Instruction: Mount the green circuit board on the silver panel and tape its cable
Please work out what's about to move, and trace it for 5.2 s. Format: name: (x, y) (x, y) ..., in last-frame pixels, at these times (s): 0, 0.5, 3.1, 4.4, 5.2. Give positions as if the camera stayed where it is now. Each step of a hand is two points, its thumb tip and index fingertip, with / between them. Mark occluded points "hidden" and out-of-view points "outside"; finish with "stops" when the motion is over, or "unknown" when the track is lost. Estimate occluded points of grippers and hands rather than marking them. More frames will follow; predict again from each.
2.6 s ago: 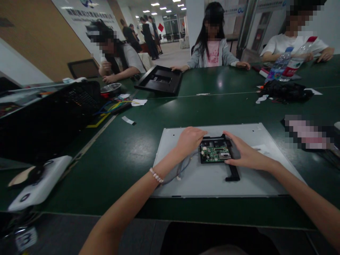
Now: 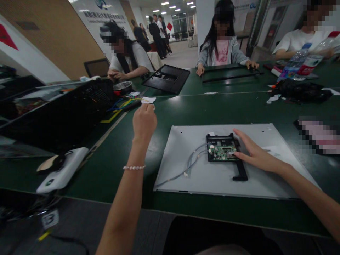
silver metal panel: (232, 159) (232, 159) (233, 158) (218, 157) (185, 154)
green circuit board in black bracket: (222, 151) (222, 151) (222, 150) (210, 149) (177, 146)
long white tape strip: (151, 106) (192, 154) (194, 157) (181, 156) (146, 152)
small white tape piece: (212, 134) (212, 134) (212, 133) (201, 133) (174, 131)
left hand: (152, 113)/(157, 109) (196, 170)/(203, 168) (170, 167)/(164, 155) (154, 157)/(152, 148) (145, 169)/(138, 159)

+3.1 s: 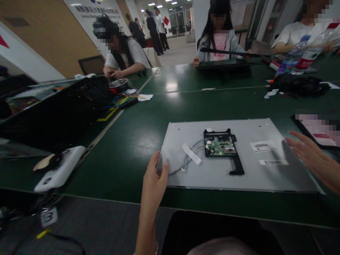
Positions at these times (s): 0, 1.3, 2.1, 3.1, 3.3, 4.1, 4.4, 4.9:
silver metal panel: (229, 154) (215, 153) (182, 151) (153, 145) (151, 144) stops
green circuit board in black bracket: (219, 146) (207, 145) (174, 143) (146, 138) (143, 137) (143, 136) (143, 133) (139, 127)
long white tape strip: (191, 154) (176, 152) (142, 149) (115, 145) (112, 145) (112, 140) stops
small white tape piece: (209, 130) (198, 130) (170, 128) hidden hidden hidden hidden hidden
left hand: (167, 163)/(161, 152) (151, 154)/(149, 146) (142, 166)/(135, 157) (145, 167)/(137, 158) (146, 167)/(137, 158) (147, 153)/(146, 150) (147, 146)/(146, 145) (145, 138)/(144, 139)

